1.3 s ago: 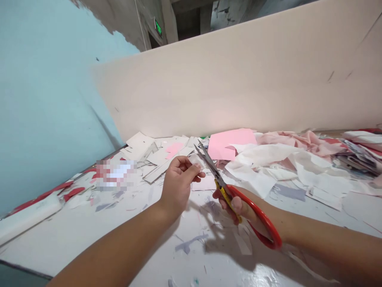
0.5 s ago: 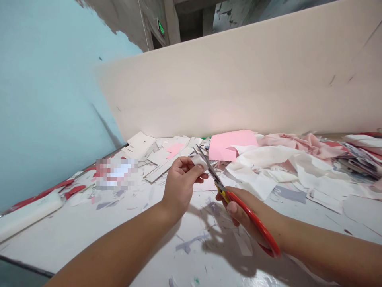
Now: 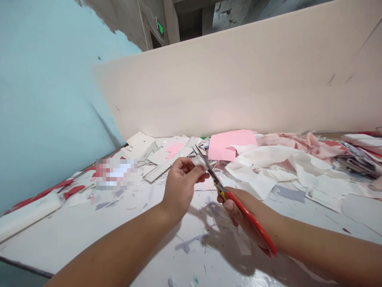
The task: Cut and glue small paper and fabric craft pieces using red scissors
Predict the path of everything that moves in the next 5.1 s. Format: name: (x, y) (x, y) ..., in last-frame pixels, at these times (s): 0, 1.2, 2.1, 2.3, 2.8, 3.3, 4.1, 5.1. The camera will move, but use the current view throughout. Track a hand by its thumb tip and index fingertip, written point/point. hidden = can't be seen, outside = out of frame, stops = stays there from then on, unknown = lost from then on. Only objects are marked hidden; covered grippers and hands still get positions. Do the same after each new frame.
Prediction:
red and yellow handled scissors: (229, 196) (219, 198) (220, 208) stops
small white fabric piece: (200, 162) (204, 167) (218, 184) (220, 182) (213, 182) (208, 182) (204, 182) (203, 183)
left hand: (204, 165)/(195, 166) (206, 169)/(198, 166) (219, 184)/(214, 179) (213, 185)/(211, 176) (205, 178)/(206, 180) (196, 181)/(197, 186) (199, 182)/(196, 185) (200, 184)/(201, 183)
right hand: (223, 200)/(228, 213) (222, 204)/(225, 200) (225, 181)/(228, 190) (228, 175)/(233, 184) (224, 179)/(227, 187) (221, 191)/(221, 191) (211, 199)/(207, 193) (211, 200)/(207, 194)

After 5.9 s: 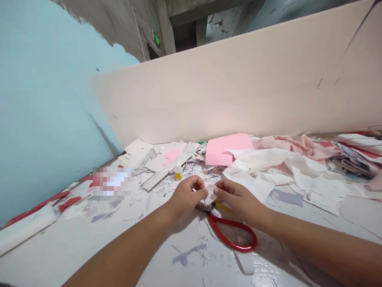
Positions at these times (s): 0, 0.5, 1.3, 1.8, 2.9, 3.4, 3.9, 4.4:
red and yellow handled scissors: (216, 216) (216, 216) (227, 199) (224, 185) hidden (226, 200) (225, 198) (224, 197)
small white fabric piece: (209, 193) (213, 192) (187, 174) (186, 170) (192, 173) (191, 173) (195, 172) (196, 174)
left hand: (208, 191)/(202, 191) (217, 196)/(210, 194) (190, 174)/(189, 176) (183, 168)/(183, 177) (188, 169)/(188, 178) (190, 169)/(191, 178) (194, 170)/(194, 178) (197, 172)/(197, 179)
right hand: (214, 189)/(216, 195) (217, 188)/(221, 193) (228, 205)/(234, 203) (219, 194)/(222, 193) unknown

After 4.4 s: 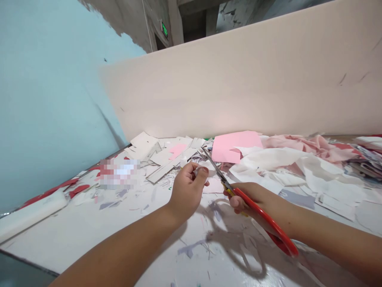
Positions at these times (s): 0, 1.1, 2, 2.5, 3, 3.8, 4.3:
red and yellow handled scissors: (237, 193) (234, 191) (234, 193) (234, 195) (234, 196) (237, 183) (219, 225)
small white fabric piece: (205, 169) (206, 166) (203, 166) (201, 168) (200, 169) (198, 171) (224, 189)
left hand: (206, 166)/(205, 174) (207, 166)/(204, 175) (205, 165)/(202, 173) (205, 165)/(204, 172) (204, 165)/(204, 172) (189, 165)/(203, 172) (225, 187)/(215, 182)
right hand: (226, 197)/(242, 207) (223, 192)/(238, 206) (223, 194)/(240, 207) (225, 197)/(240, 207) (224, 200)/(240, 206) (228, 191)/(238, 192) unknown

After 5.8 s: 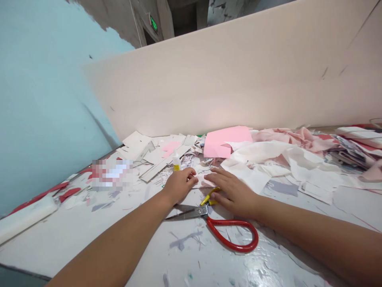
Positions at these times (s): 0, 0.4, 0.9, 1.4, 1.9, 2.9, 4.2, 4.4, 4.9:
small glue bottle with yellow label: (176, 164) (176, 164) (176, 164) (176, 164) (176, 164) (176, 164) (176, 164) (176, 164) (186, 145)
left hand: (196, 179)/(197, 177) (192, 176)/(193, 173) (193, 180)/(195, 176) (194, 181)/(199, 183) (192, 180)/(197, 181) (196, 177)/(199, 175) (204, 175)/(203, 178) (203, 179)/(205, 182) (200, 177)/(201, 179)
right hand: (213, 195)/(204, 183) (210, 203)/(201, 191) (209, 204)/(202, 188) (209, 205)/(204, 191) (209, 205)/(204, 190) (220, 177)/(217, 166) (215, 168)/(216, 167) (194, 167)/(194, 158) (184, 143)/(187, 140)

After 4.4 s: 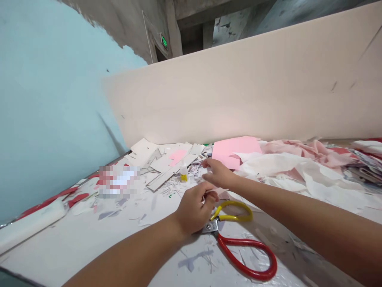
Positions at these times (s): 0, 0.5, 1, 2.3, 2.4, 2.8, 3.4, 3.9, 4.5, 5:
small white fabric piece: (220, 194) (215, 189) (208, 189) (230, 175) (232, 175) (237, 177) (239, 179) (241, 180) (241, 180) (224, 177)
small glue bottle with yellow label: (184, 174) (195, 155) (224, 145) (239, 141) (237, 143) (236, 145) (238, 145) (239, 145) (235, 147) (236, 140)
left hand: (214, 192)/(216, 195) (211, 189)/(212, 192) (212, 188)/(204, 190) (211, 158)/(221, 163) (211, 158)/(223, 162) (214, 159)/(227, 165) (216, 161)/(231, 165) (217, 161)/(231, 168) (218, 162)/(230, 167) (215, 164)/(220, 167)
right hand: (204, 178)/(203, 169) (194, 153)/(196, 150) (226, 156)/(227, 144) (242, 135)/(237, 122) (238, 137)/(235, 126) (235, 138)/(232, 129) (237, 135)/(233, 131) (236, 134)/(233, 130) (231, 138)/(231, 133) (236, 126)/(236, 128)

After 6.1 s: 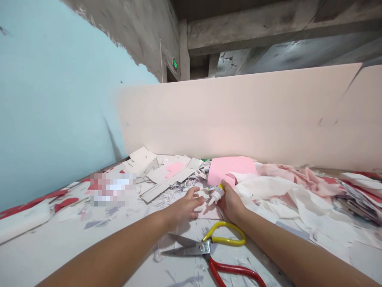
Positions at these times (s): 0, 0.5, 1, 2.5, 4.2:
small white fabric piece: (202, 200) (202, 203) (202, 211) (196, 212) (197, 212)
small glue bottle with yellow label: (217, 194) (217, 194) (218, 190) (197, 185) (196, 184)
left hand: (205, 195)/(203, 189) (204, 200)/(198, 189) (195, 227)/(197, 222) (188, 221)/(193, 216) (189, 223)/(192, 216)
right hand: (220, 180)/(218, 187) (219, 181)/(218, 186) (220, 179)/(219, 181) (195, 175)/(196, 183) (194, 177)/(196, 186)

